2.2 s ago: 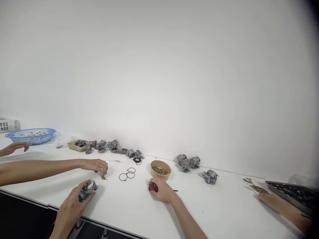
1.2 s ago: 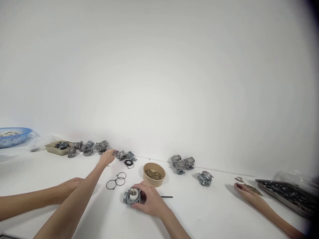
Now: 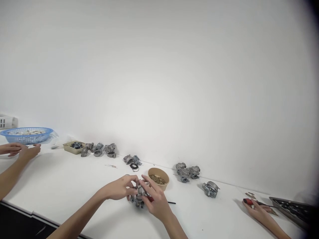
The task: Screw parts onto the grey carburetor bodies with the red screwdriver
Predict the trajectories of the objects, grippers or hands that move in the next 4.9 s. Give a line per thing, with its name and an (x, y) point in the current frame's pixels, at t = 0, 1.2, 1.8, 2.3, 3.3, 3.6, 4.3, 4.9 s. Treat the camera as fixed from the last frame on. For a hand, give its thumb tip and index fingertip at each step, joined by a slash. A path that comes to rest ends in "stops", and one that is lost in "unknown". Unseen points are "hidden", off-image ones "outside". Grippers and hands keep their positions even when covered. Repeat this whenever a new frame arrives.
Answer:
grey carburetor body: (139, 200) (142, 199) (142, 192) (142, 192) (142, 192) (142, 192) (137, 188) (139, 197)
grey carburetor cover: (141, 190) (143, 190) (144, 184) (144, 184) (144, 184) (144, 184) (138, 181) (139, 189)
left hand: (138, 190)/(140, 186) (138, 181)/(140, 180) (156, 175)/(157, 174) (159, 173)/(158, 171) (135, 168)/(139, 169) (131, 172)/(137, 171) (131, 175)/(137, 177) (133, 186)/(138, 189)
right hand: (144, 195)/(140, 180) (141, 197)/(142, 187) (161, 177)/(158, 174) (161, 179)/(159, 176) (150, 190)/(144, 179) (145, 195)/(144, 174) (142, 193)/(138, 182) (146, 203)/(140, 200)

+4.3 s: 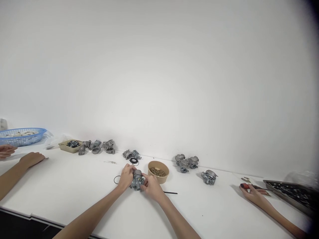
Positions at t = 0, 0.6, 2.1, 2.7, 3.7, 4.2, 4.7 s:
grey carburetor body: (137, 182) (139, 191) (136, 193) (136, 195) stops
grey carburetor cover: (138, 175) (139, 183) (137, 184) (136, 187) stops
left hand: (131, 170)/(136, 171) (133, 180)/(138, 183) (134, 176)/(133, 177) (131, 169)/(133, 171) (123, 181)/(128, 179) (120, 181)/(120, 178) (122, 183)/(124, 181)
right hand: (142, 186)/(138, 176) (147, 195)/(141, 193) (142, 172)/(138, 172) (146, 171)/(145, 171) (143, 190)/(143, 192) stops

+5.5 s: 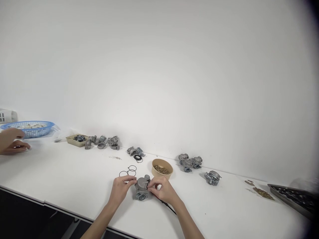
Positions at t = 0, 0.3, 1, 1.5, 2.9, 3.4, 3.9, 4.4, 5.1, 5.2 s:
red screwdriver: (161, 200) (161, 200) (161, 200) (161, 200) (162, 170) (156, 170) (149, 170) stops
left hand: (136, 179)/(137, 180) (136, 180)/(138, 180) (134, 182)/(136, 184) (134, 184)/(137, 185) (141, 196)/(145, 184) stops
right hand: (150, 188)/(148, 190) (151, 189)/(148, 191) (152, 189)/(150, 191) (152, 180)/(150, 182) (166, 165)/(170, 157) (161, 165)/(161, 155) (151, 164)/(152, 155) (154, 161)/(155, 157) stops

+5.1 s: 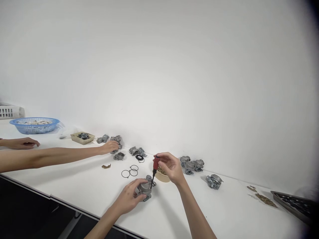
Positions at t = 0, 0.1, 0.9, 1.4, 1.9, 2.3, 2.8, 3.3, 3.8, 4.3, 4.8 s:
red screwdriver: (155, 171) (155, 171) (155, 170) (155, 171) (156, 170) (156, 170) (156, 169) (156, 170) (156, 170) (159, 162) (148, 169)
right hand: (159, 161)/(158, 157) (158, 160)/(159, 157) (157, 162)/(158, 156) (157, 162)/(154, 153) (156, 164)/(153, 154) (156, 164)/(153, 153) (156, 164)/(155, 151) (158, 163)/(155, 153) (157, 164)/(154, 152) (162, 156)/(162, 144) (151, 164)/(148, 150)

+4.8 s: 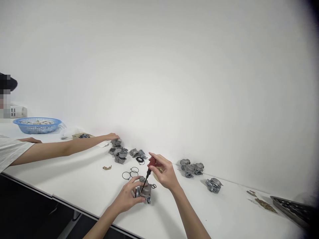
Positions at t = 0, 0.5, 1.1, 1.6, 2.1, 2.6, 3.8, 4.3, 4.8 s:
right hand: (151, 166)/(149, 153) (152, 167)/(148, 154) (147, 169)/(144, 157) (147, 169)/(144, 158) (150, 172)/(145, 163) (149, 169)/(145, 158) (149, 170)/(148, 161) (150, 171)/(146, 160) (149, 171)/(148, 162)

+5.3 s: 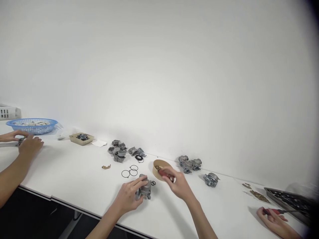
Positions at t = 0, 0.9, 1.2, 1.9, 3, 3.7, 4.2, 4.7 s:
grey carburetor body: (144, 190) (145, 187) (152, 181) (192, 175) (194, 172) (194, 175) stops
grey carburetor cover: (145, 184) (146, 183) (155, 178) (192, 169) (195, 166) (194, 171) stops
red screwdriver: (165, 173) (164, 197) (164, 204) (164, 204) (164, 204) (163, 183) (166, 180) (168, 171)
left hand: (141, 196)/(148, 183) (136, 195)/(143, 177) (134, 184)/(136, 172) (132, 189)/(137, 187) (143, 192)/(143, 187) (157, 177)/(159, 175) (157, 174)/(157, 176) (152, 180)/(153, 180)
right hand: (163, 175)/(161, 172) (146, 195)/(142, 176) (152, 189)/(152, 174) (187, 171)/(198, 166) (192, 162)/(197, 160) (164, 170)/(163, 175) (160, 173)/(162, 175) (169, 167)/(169, 167)

